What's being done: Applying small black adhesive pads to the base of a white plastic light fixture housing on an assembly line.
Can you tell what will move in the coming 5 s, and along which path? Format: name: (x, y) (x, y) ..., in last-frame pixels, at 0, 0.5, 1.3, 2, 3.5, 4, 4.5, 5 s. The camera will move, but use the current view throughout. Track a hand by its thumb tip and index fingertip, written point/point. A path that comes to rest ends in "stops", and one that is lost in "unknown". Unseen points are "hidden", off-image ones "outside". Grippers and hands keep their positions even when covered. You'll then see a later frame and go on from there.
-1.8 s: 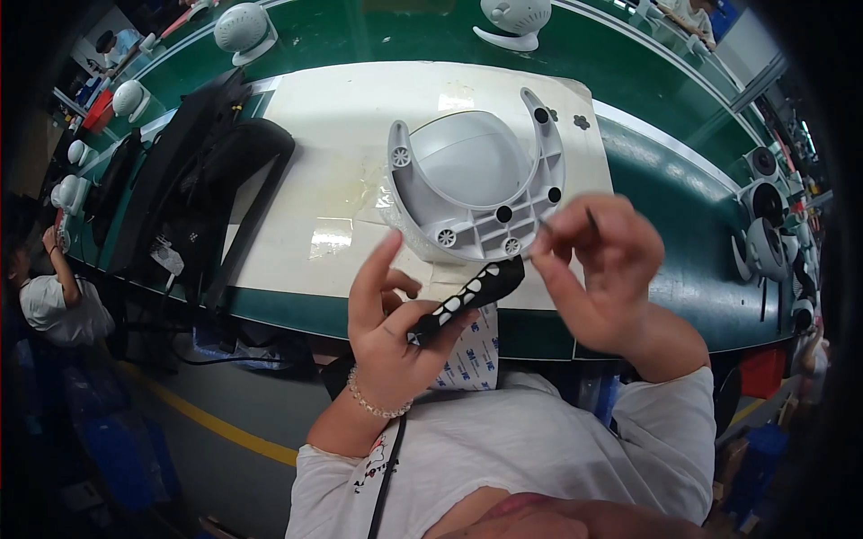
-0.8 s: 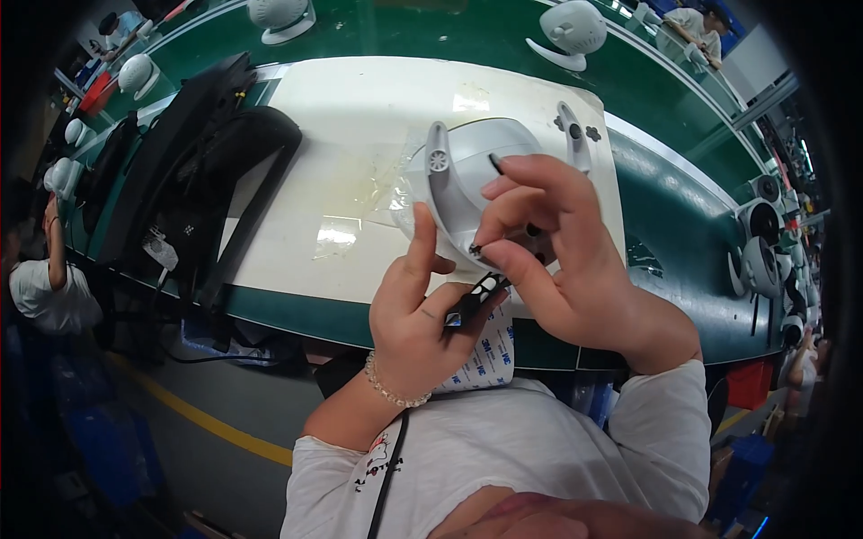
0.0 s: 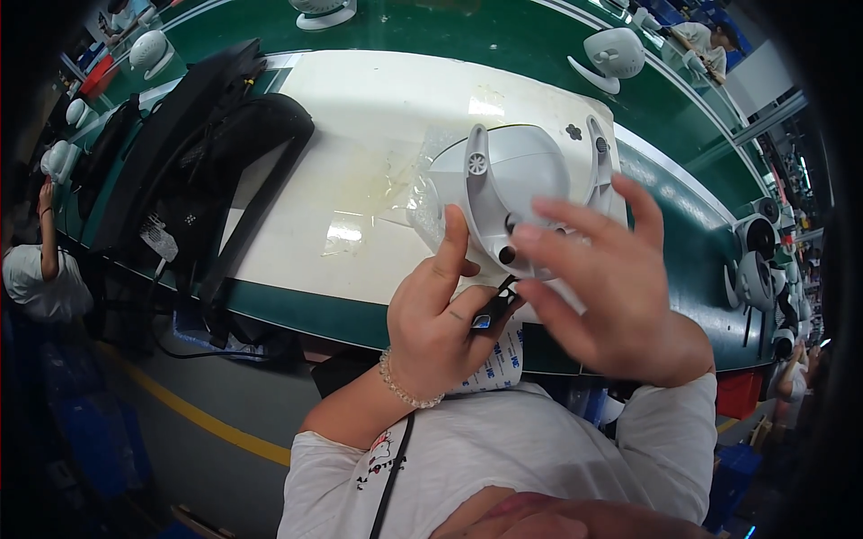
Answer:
white plastic fixture housing: (510, 191) (503, 201) (544, 193) (711, 104) stops
white plastic fixture housing: (611, 57) (611, 57) (611, 57) (671, 92) (517, 188) stops
sheet of black adhesive pads: (495, 307) (499, 304) (488, 314) (479, 304) (495, 318) (496, 328) (509, 329) (492, 313)
left hand: (504, 298)/(482, 297) (508, 297)/(483, 298) (501, 309)/(484, 299) (477, 321)/(460, 298) (481, 336)/(465, 315) (492, 336)/(481, 324) (500, 344)/(485, 329) (485, 317)/(474, 300)
right hand: (550, 270)/(537, 243) (507, 177)/(500, 158) (605, 133)/(577, 152) (624, 99)/(628, 94) (548, 324)/(553, 298) (548, 331)/(560, 326) (545, 383)/(563, 411) (616, 146)/(653, 69)

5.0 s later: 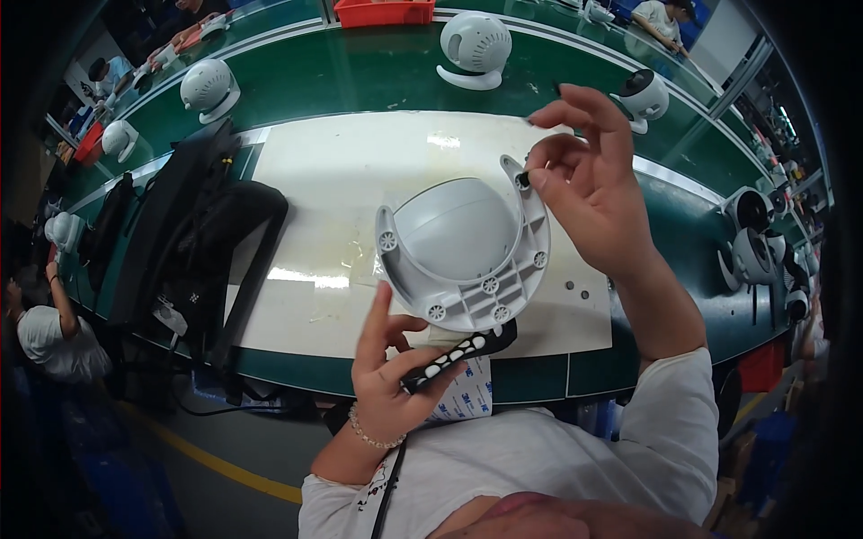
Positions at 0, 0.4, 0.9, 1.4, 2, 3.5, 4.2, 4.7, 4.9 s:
white plastic fixture housing: (473, 47) (473, 47) (473, 47) (473, 47) (473, 47) (473, 47) (473, 47) (567, 76) (412, 67)
sheet of black adhesive pads: (460, 356) (458, 358) (458, 358) (444, 352) (442, 354) (443, 356) (424, 367) (447, 362) (456, 355)
left hand: (456, 360)/(439, 348) (457, 360)/(450, 347) (461, 358)/(452, 345) (454, 346)/(438, 339) (455, 342)/(439, 335) (459, 346)/(444, 334) (452, 353)/(430, 344) (460, 355)/(445, 340) (465, 353)/(450, 339)
right hand: (545, 179)/(564, 89) (547, 178)/(564, 76) (570, 217)/(594, 135) (561, 258)/(572, 175) (556, 289)/(567, 237) (508, 290)/(509, 278) (596, 122)/(600, 108) (569, 99)/(572, 87) (471, 128)/(469, 113)

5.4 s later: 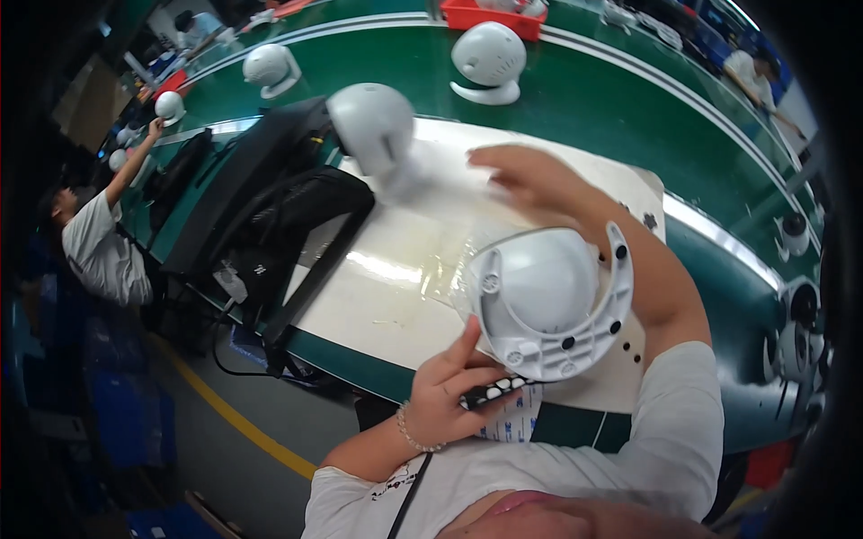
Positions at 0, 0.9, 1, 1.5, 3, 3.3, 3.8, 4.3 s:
white plastic fixture housing: (546, 296) (549, 304) (549, 304) (549, 304) (542, 306) (539, 307) (523, 298) (514, 296)
sheet of black adhesive pads: (494, 392) (505, 415) (517, 410) (521, 426) (531, 385) (530, 383) stops
left hand: (510, 389)/(501, 372) (505, 423)/(497, 408) (505, 417)/(493, 401) (518, 420)/(527, 404) (513, 382)/(530, 367) (517, 378)/(529, 363) (516, 385)/(527, 367) (519, 377)/(523, 362)
right hand: (501, 179)/(481, 161) (559, 422)/(563, 410) (567, 430)/(568, 430) (554, 451)/(555, 450) (562, 398)/(558, 403) (581, 387)/(587, 388) (544, 360)/(533, 335) (553, 352)/(532, 332)

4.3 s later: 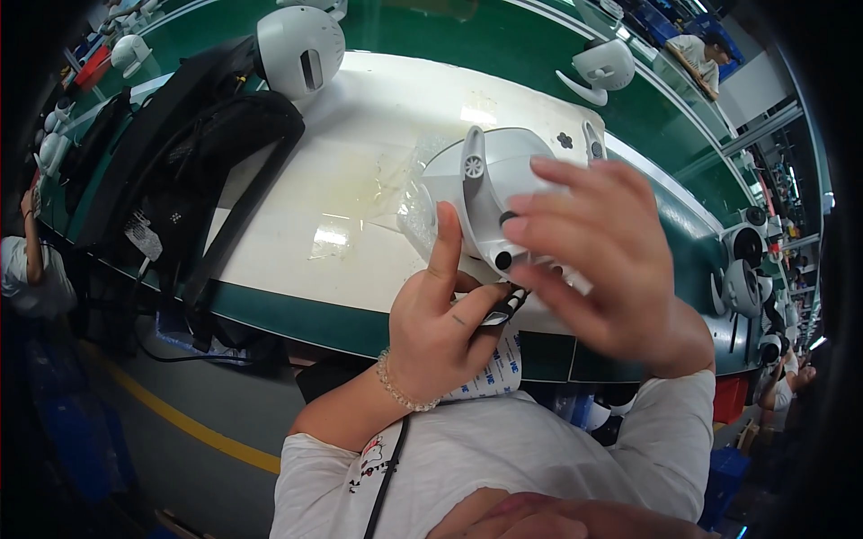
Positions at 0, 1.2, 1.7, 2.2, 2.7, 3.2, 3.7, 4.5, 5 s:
white plastic fixture housing: (499, 193) (538, 199) (650, 41) (731, 139) stops
white plastic fixture housing: (601, 67) (601, 67) (601, 67) (679, 102) (665, 163) (530, 197) stops
sheet of black adhesive pads: (504, 307) (501, 311) (513, 315) (504, 316) (512, 308) (501, 322) (501, 321) (509, 326) (516, 329)
left hand: (490, 308)/(496, 288) (500, 306)/(493, 290) (488, 330)/(495, 310) (482, 337)/(491, 309) (498, 328)/(495, 301) (489, 341)/(477, 302) (489, 336)/(471, 318) (496, 340)/(468, 332) (490, 338)/(470, 331)
right hand: (545, 262)/(528, 231) (613, 159)/(594, 135) (559, 80)/(563, 76) (636, 129)/(644, 125) (650, 134)/(624, 136) (552, 336)/(586, 289) (570, 328)/(579, 309) (561, 329)/(601, 280) (563, 334)/(595, 322)

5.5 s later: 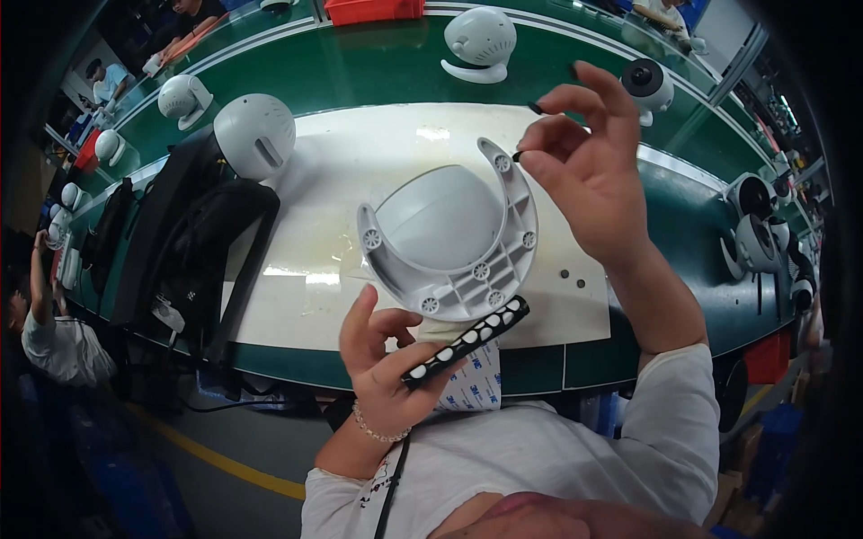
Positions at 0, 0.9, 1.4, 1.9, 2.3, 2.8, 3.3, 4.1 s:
white plastic fixture housing: (479, 40) (479, 40) (479, 40) (479, 40) (479, 40) (479, 40) (601, 69) (665, 170)
sheet of black adhesive pads: (465, 342) (446, 348) (435, 343) (434, 340) (435, 338) (435, 338) (413, 354) (445, 351)
left hand: (457, 353)/(441, 343) (453, 341)/(440, 328) (447, 333)/(433, 326) (444, 329)/(433, 322) (449, 328)/(432, 318) (448, 329)/(432, 319) (443, 343)/(418, 329) (443, 370)/(421, 354)
right hand: (531, 169)/(573, 68) (545, 198)/(551, 142) (548, 238)/(557, 157) (553, 267)/(550, 229) (496, 283)/(492, 271) (507, 330)/(488, 259) (574, 106)/(581, 92) (546, 316)/(546, 278)

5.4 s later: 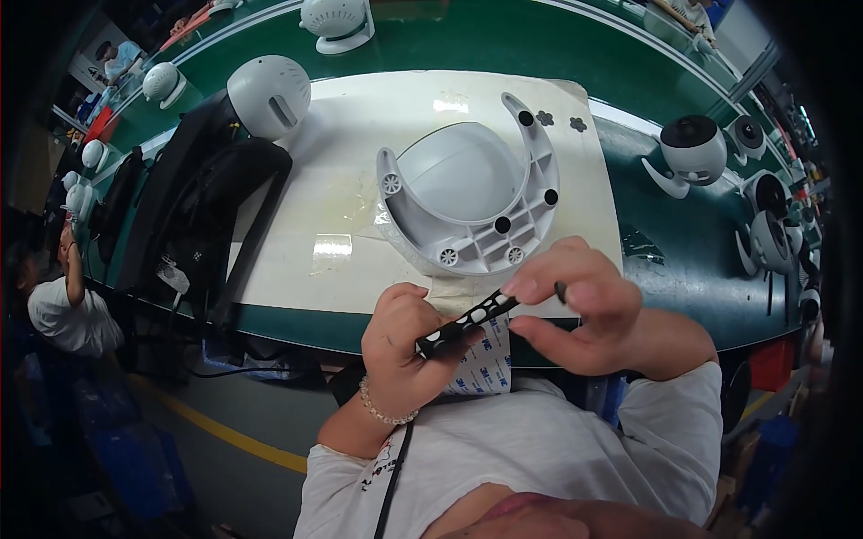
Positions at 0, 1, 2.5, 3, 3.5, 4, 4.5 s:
white plastic fixture housing: (465, 189) (463, 189) (456, 189) (447, 202) (439, 200) (472, 194) (629, 56)
sheet of black adhesive pads: (467, 322) (478, 300) (474, 305) (479, 294) (480, 294) (470, 298) (492, 300)
left hand: (475, 332)/(451, 325) (475, 310)/(459, 291) (462, 305)/(467, 281) (464, 304)/(465, 280) (463, 303)/(464, 278) (470, 298)/(463, 277) (474, 318)/(466, 296)
right hand: (523, 321)/(549, 293) (537, 267)/(565, 176) (515, 281)/(465, 265) (441, 190)/(428, 173) (447, 212)/(424, 173) (538, 140)/(532, 130) (594, 79)/(599, 75)

